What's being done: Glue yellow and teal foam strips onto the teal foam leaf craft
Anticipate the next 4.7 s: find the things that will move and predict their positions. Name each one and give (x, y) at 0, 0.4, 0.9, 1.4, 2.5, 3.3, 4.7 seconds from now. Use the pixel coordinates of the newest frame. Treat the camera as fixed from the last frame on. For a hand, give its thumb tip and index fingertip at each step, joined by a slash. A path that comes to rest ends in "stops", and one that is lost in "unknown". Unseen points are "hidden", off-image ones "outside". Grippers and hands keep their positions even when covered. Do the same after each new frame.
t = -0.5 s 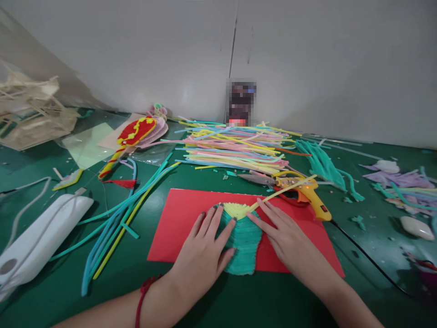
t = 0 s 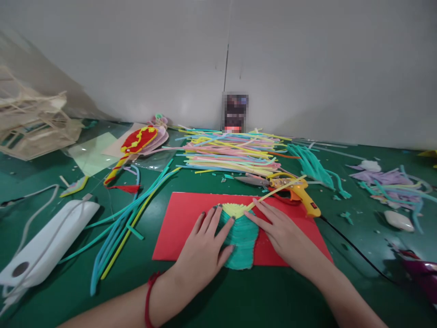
yellow hot glue gun: (296, 190) (296, 190) (295, 187) (342, 182) (297, 188) (293, 187) (273, 209)
long yellow strip: (269, 195) (269, 195) (269, 195) (269, 195) (269, 195) (255, 206) (248, 188)
left hand: (230, 244)/(233, 220) (230, 244)/(234, 220) (229, 242)/(234, 219) (231, 243)/(235, 219) (213, 210)/(219, 210) (211, 207)/(210, 212) (221, 224)/(222, 215)
right hand: (270, 225)/(245, 213) (273, 215)/(255, 203) (299, 193)/(301, 195) (336, 187)/(330, 192) (278, 202)/(288, 200) (275, 202)/(286, 201) (274, 224)/(278, 211)

